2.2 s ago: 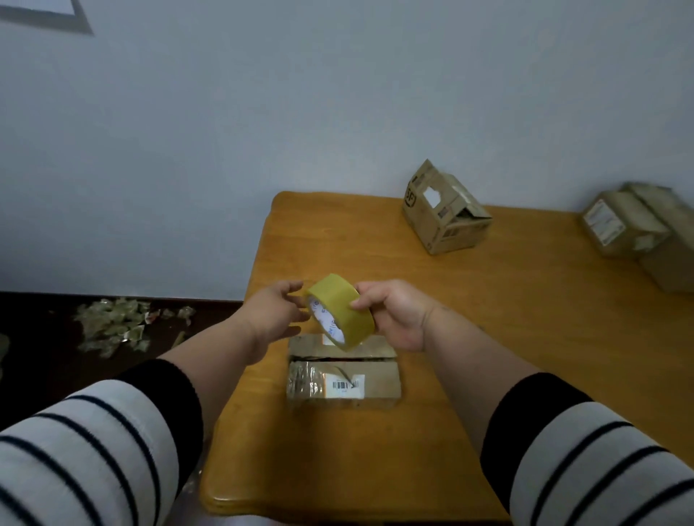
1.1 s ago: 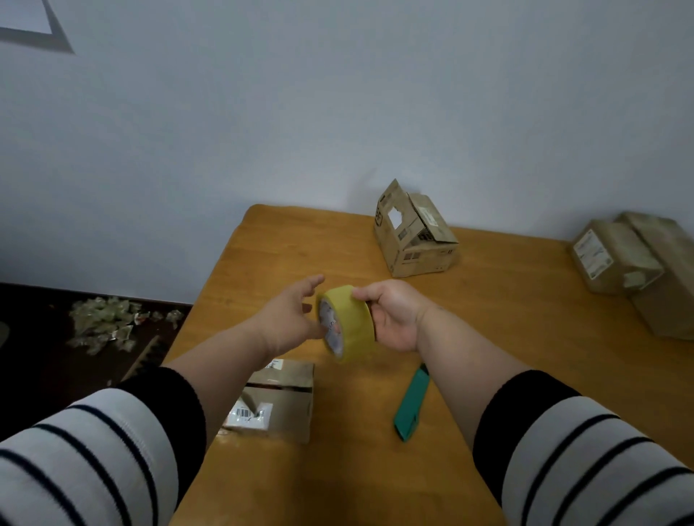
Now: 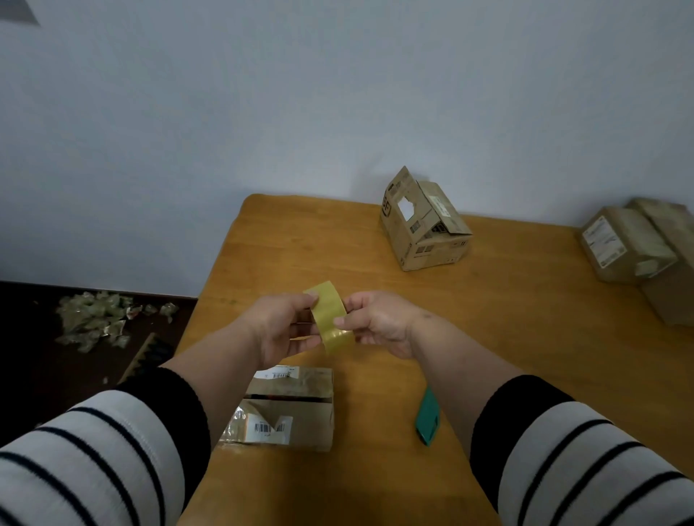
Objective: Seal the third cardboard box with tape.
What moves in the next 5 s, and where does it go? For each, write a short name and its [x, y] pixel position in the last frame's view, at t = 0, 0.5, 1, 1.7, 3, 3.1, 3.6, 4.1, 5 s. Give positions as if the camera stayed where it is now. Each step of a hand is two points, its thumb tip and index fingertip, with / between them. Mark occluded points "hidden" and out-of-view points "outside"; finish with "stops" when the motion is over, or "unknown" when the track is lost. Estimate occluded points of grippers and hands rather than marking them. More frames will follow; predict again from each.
yellowish roll of clear tape: [330, 317] [340, 328] [344, 334] [346, 335] [348, 337] [350, 334] [349, 332] [366, 347] [384, 336]
strip of clear tape: hidden hidden hidden hidden hidden hidden [312, 301] [319, 302] [331, 305]
left hand: [320, 299]/[324, 305] [330, 298]/[335, 295] [338, 297]/[334, 280] [332, 297]/[335, 301] [316, 294]/[320, 291] [318, 296]/[324, 294] [295, 291]/[293, 260] [295, 273]/[300, 257] [304, 284]/[307, 279]
right hand: [334, 327]/[328, 318] [334, 325]/[338, 320] [336, 331]/[336, 326] [337, 331]/[342, 324] [336, 323]/[348, 334] [337, 323]/[353, 331] [356, 318]/[366, 322] [349, 314]/[370, 322] [368, 318]/[361, 314]

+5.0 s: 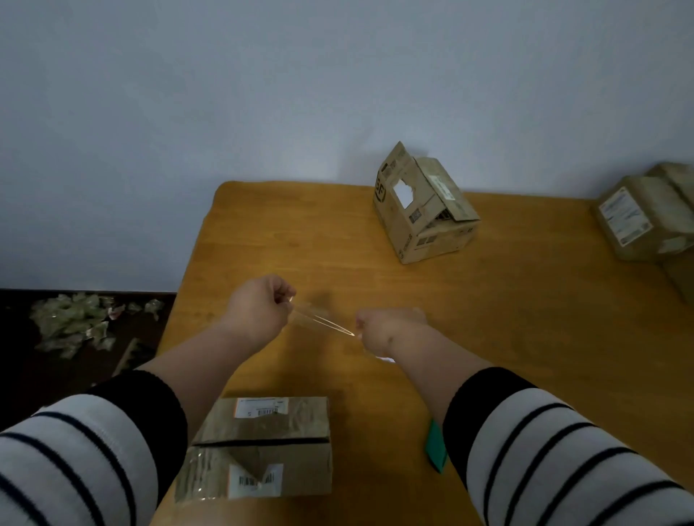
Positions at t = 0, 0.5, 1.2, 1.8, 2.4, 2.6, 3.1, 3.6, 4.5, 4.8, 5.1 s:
yellowish roll of clear tape: [385, 349] [385, 364] [373, 371] [386, 344] [372, 348] [376, 367] [385, 339] [392, 338] [386, 345] stops
green utility knife: [436, 445] [436, 445] [436, 445] [436, 445] [436, 445] [436, 445] [436, 445] [436, 445] [445, 378] [386, 389] [375, 387]
strip of clear tape: [322, 319] [315, 329] [312, 320] [318, 318] [313, 326] [309, 332] [316, 343] [326, 358] [322, 364] [326, 364] [325, 359]
left hand: [287, 300]/[291, 293] [281, 300]/[287, 292] [282, 294]/[290, 286] [283, 294]/[291, 289] [278, 303]/[286, 300] [275, 315]/[283, 312] [278, 331]/[287, 322] [292, 351]/[293, 351] [292, 358]/[291, 361] stops
right hand: [366, 331]/[358, 323] [354, 338]/[357, 340] [349, 351]/[345, 346] [354, 336]/[350, 325] [356, 349]/[359, 312] [357, 365]/[366, 323] [374, 371]/[359, 315] [392, 370]/[368, 316] [439, 391]/[449, 387] [386, 397]/[389, 372] [378, 395]/[379, 388]

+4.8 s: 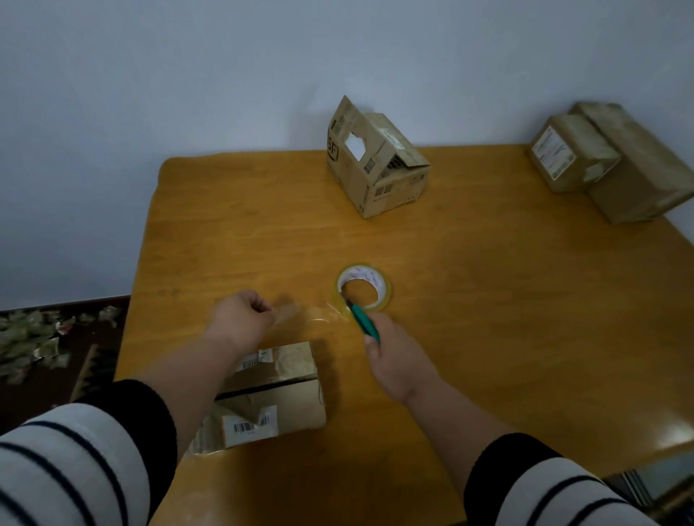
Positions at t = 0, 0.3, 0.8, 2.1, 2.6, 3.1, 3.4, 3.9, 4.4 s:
green utility knife: [363, 321] [352, 324] [344, 312] [353, 349] [352, 411] stops
strip of clear tape: [304, 313] [302, 308] [315, 312] [266, 295] [272, 304] [237, 339] [233, 382] [232, 411] [228, 450]
left hand: [271, 311]/[269, 314] [273, 310]/[271, 314] [310, 318]/[307, 322] [256, 278]/[249, 285] [259, 283]/[259, 284] [198, 339]/[192, 335] [187, 407]/[183, 382] [181, 436]/[180, 420] [178, 462]/[180, 446]
right hand: [364, 331]/[365, 311] [357, 332]/[357, 329] [351, 323]/[354, 327] [374, 368]/[370, 349] [299, 313]/[303, 273] [277, 333]/[277, 327] [281, 372]/[276, 361] [281, 392]/[269, 386] [283, 456]/[242, 433]

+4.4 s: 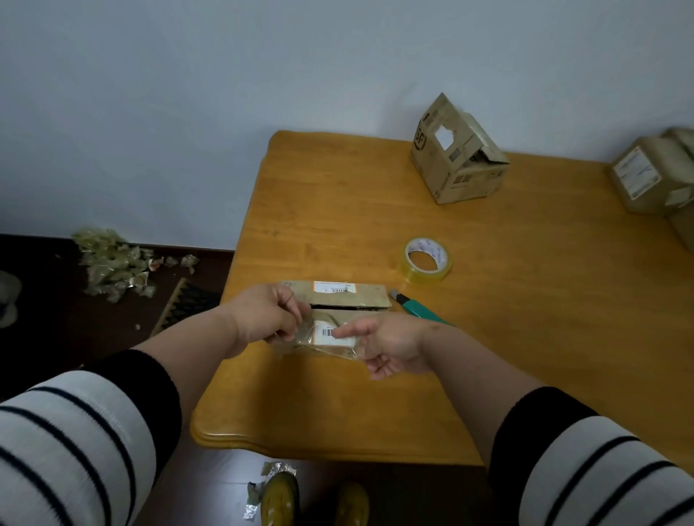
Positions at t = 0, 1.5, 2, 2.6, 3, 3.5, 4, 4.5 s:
small flat cardboard box with barcode labels: [331, 319] [331, 319] [333, 309] [331, 305] [330, 301] stops
strip of clear tape: [323, 339] [351, 319] [350, 315] [348, 315] stops
left hand: [288, 337]/[296, 322] [325, 307]/[316, 309] [325, 303]/[318, 306] [324, 300]/[320, 302] [317, 293]/[319, 295] [319, 287]/[318, 289] [318, 286]/[318, 287] [324, 287]/[326, 271]
right hand: [361, 356]/[331, 334] [367, 306]/[378, 298] [372, 303]/[379, 287] [368, 301]/[380, 285] [365, 302]/[378, 287] [361, 303]/[378, 287] stops

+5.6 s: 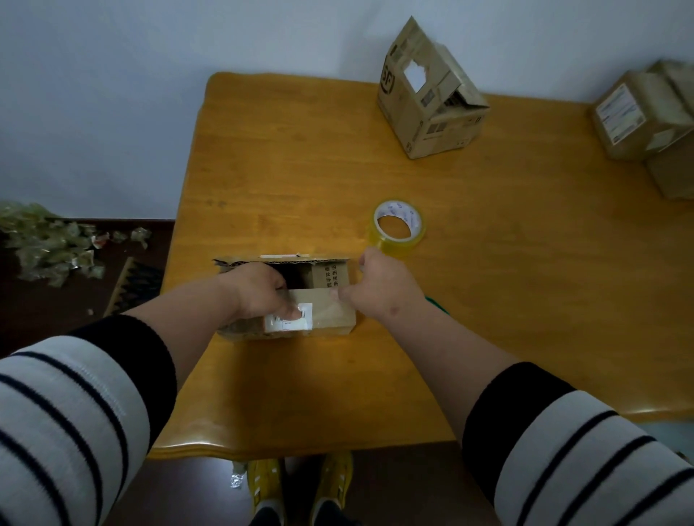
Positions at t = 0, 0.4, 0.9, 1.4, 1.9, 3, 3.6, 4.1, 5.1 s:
small flat cardboard box with barcode labels: [287, 297] [287, 297] [286, 300] [286, 300] [287, 299] [299, 315] [303, 318] [310, 305] [307, 300]
strip of clear tape: [319, 305] [320, 305] [322, 309] [323, 309] [327, 306] [330, 312] [334, 314] [324, 307] [314, 295]
left hand: [302, 315]/[288, 305] [320, 316]/[291, 309] [305, 322]/[288, 309] [308, 321]/[289, 315] [309, 317]/[283, 316] [301, 323]/[302, 323] [305, 311]/[298, 318] [298, 305]/[284, 298] [278, 307]/[263, 259]
right hand: [332, 286]/[358, 264] [325, 292]/[349, 280] [346, 307]/[345, 296] [348, 298]/[350, 303] [369, 294]/[372, 300] [356, 303]/[359, 310] [357, 313]/[370, 317] [330, 312]/[360, 294] [336, 324]/[343, 258]

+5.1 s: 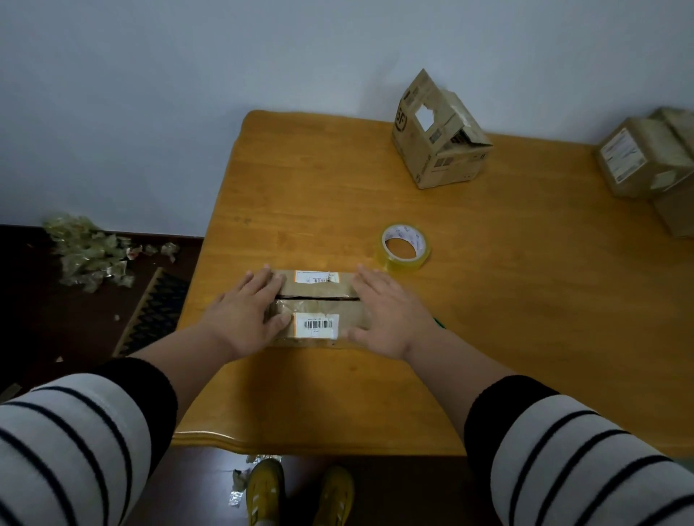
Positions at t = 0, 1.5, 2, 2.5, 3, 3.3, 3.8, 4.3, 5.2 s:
yellowish roll of clear tape: [402, 246] [402, 246] [402, 246] [402, 246] [387, 211] [348, 208] [258, 228] [249, 240] [328, 279]
left hand: [289, 311]/[279, 268] [267, 309]/[263, 277] [272, 237]/[265, 220] [332, 229]/[321, 220] [326, 218]/[316, 206] [297, 200]/[285, 184] [217, 213]/[228, 201] [213, 211]/[214, 219] [229, 248]/[237, 255]
right hand: [340, 329]/[350, 270] [343, 327]/[352, 283] [388, 284]/[390, 269] [415, 270]/[399, 263] [394, 220]/[386, 219] [355, 219]/[347, 212] [259, 243]/[255, 234] [257, 251]/[266, 253] [321, 254]/[344, 262]

